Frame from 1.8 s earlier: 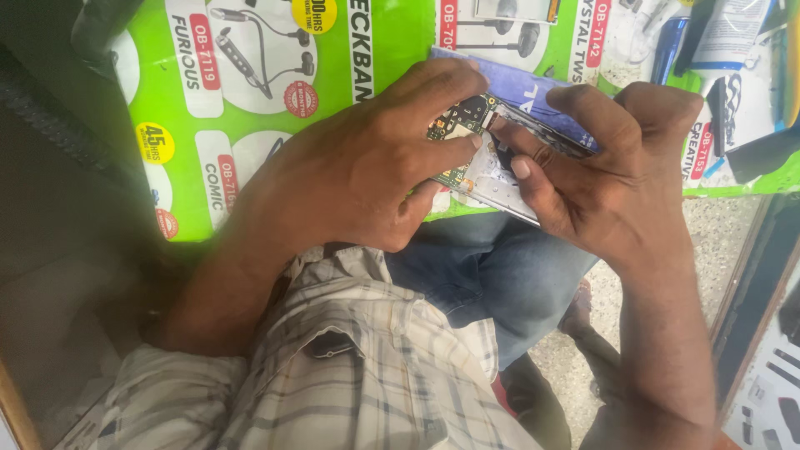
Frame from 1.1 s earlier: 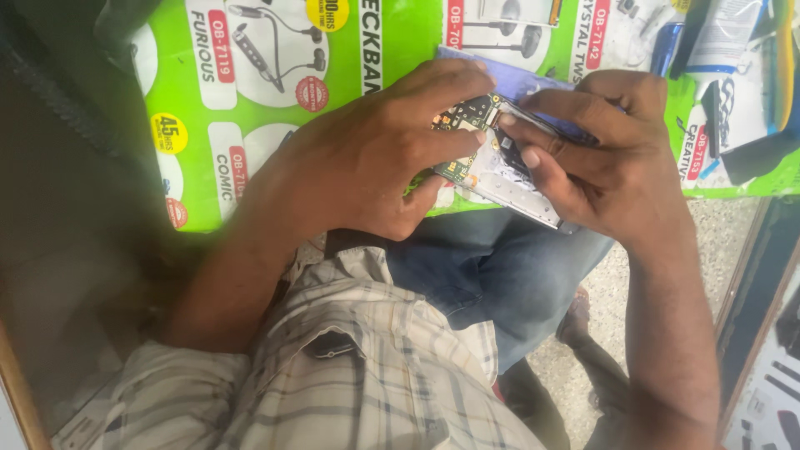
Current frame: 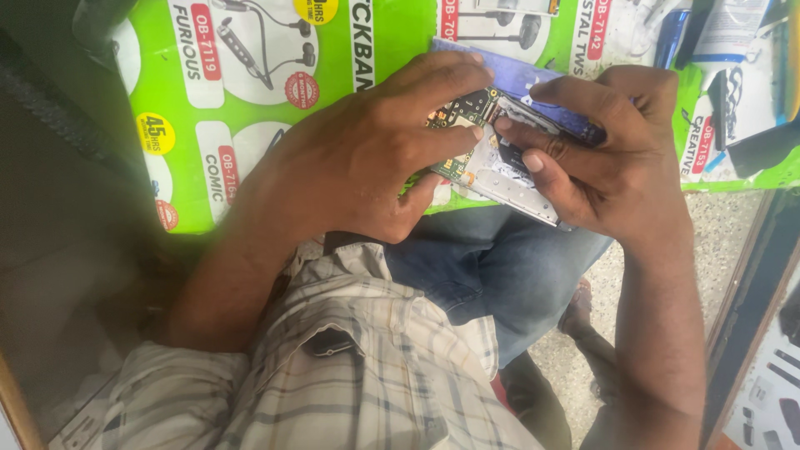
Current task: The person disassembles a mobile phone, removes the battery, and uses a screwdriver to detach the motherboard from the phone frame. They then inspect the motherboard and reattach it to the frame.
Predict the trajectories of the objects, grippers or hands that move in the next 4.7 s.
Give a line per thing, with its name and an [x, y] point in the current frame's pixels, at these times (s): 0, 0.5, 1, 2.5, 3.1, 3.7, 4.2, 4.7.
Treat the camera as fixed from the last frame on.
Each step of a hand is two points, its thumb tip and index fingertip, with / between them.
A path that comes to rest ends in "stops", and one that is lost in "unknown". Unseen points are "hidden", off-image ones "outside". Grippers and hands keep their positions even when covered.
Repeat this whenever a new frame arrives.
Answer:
phone battery with white label: [744, 103] [744, 103] [741, 105] [547, 177] [534, 169] [520, 154] [517, 145] [526, 145]
left hand: [430, 180]/[467, 146] [428, 185]/[474, 143] [426, 192]/[472, 141] [443, 205]/[458, 142] [444, 207]/[464, 136] [451, 201]/[459, 138] [450, 200]/[462, 140] [445, 201]/[460, 139]
right hand: [520, 153]/[508, 126] [557, 195]/[551, 160] [695, 133]/[761, 108] [588, 173]/[600, 151] [513, 235]/[518, 176] [491, 181]/[494, 154] [499, 187]/[483, 164] [524, 199]/[520, 177]

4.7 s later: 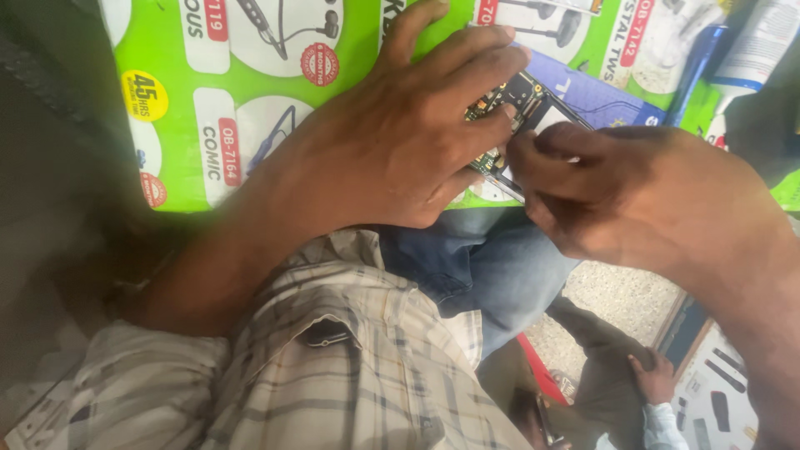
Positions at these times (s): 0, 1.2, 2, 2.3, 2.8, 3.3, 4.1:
opened mobile phone with exposed motherboard: [540, 145] [540, 150] [535, 142] [547, 145] [547, 152] [549, 152] [560, 143]
phone battery with white label: [556, 135] [557, 172] [554, 148] [571, 151] [564, 159] [568, 166] [584, 156]
left hand: [467, 186]/[494, 122] [470, 187]/[502, 119] [472, 185]/[500, 117] [469, 186]/[498, 124] [473, 189]/[510, 120] [470, 190]/[499, 130] [468, 186]/[523, 125]
right hand: [547, 190]/[547, 167] [556, 147]/[547, 114] [540, 183]/[516, 150] [483, 197]/[514, 156] [552, 143]/[545, 113] [540, 210]/[602, 144] [555, 209]/[643, 123]

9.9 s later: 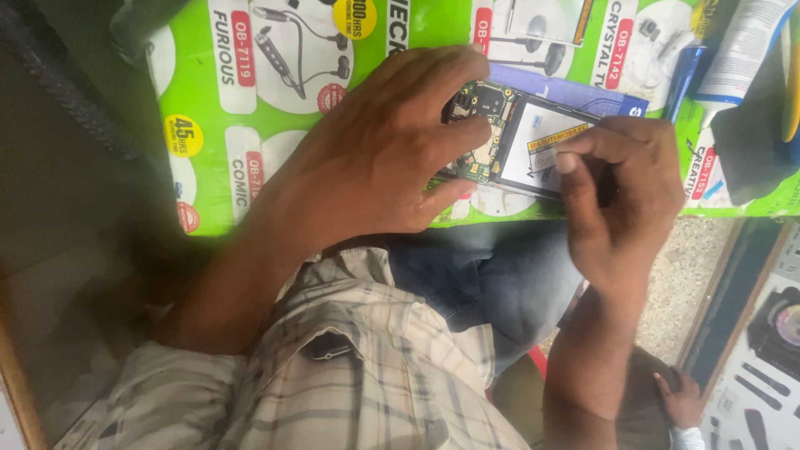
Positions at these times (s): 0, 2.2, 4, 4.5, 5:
opened mobile phone with exposed motherboard: [522, 145] [576, 166] [574, 153] [577, 154] [562, 141]
phone battery with white label: [545, 150] [604, 172] [604, 160] [604, 162] [588, 149]
left hand: [467, 190]/[471, 137] [488, 214]/[507, 162] [497, 197]/[507, 139] [494, 199]/[509, 138] [485, 195]/[495, 131]
right hand: [567, 152]/[576, 149] outside unknown

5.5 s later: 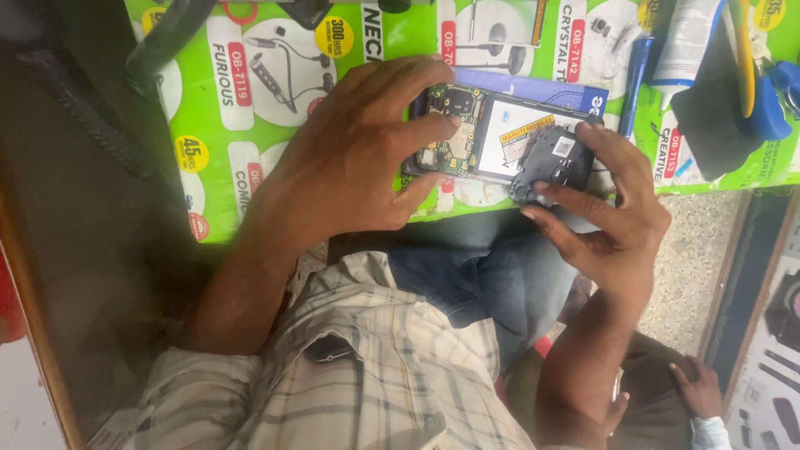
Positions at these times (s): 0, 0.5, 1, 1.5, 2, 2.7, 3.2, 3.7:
opened mobile phone with exposed motherboard: [500, 135] [501, 139] [491, 137] [473, 123] [477, 131] [480, 128] [483, 127] [506, 136]
phone battery with white label: [518, 139] [515, 140] [508, 138] [493, 133] [498, 142] [508, 136] [517, 131] [525, 139]
black plastic motherboard cover with QR sticker: [551, 167] [549, 153] [555, 148] [450, 132] [446, 131] [452, 128] [487, 136] hidden
left hand: [431, 183]/[447, 132] [426, 181]/[445, 131] [420, 188]/[446, 72] [416, 188]/[428, 52] [414, 190]/[430, 64] [417, 190]/[431, 64] [418, 188]/[442, 78] [436, 196]/[447, 139]
right hand: [527, 212]/[546, 181] [542, 208]/[551, 171] [523, 201]/[562, 146] [445, 188]/[484, 114] [452, 196]/[498, 112] [455, 191]/[543, 112] [478, 190]/[572, 107] [641, 158]/[725, 112]

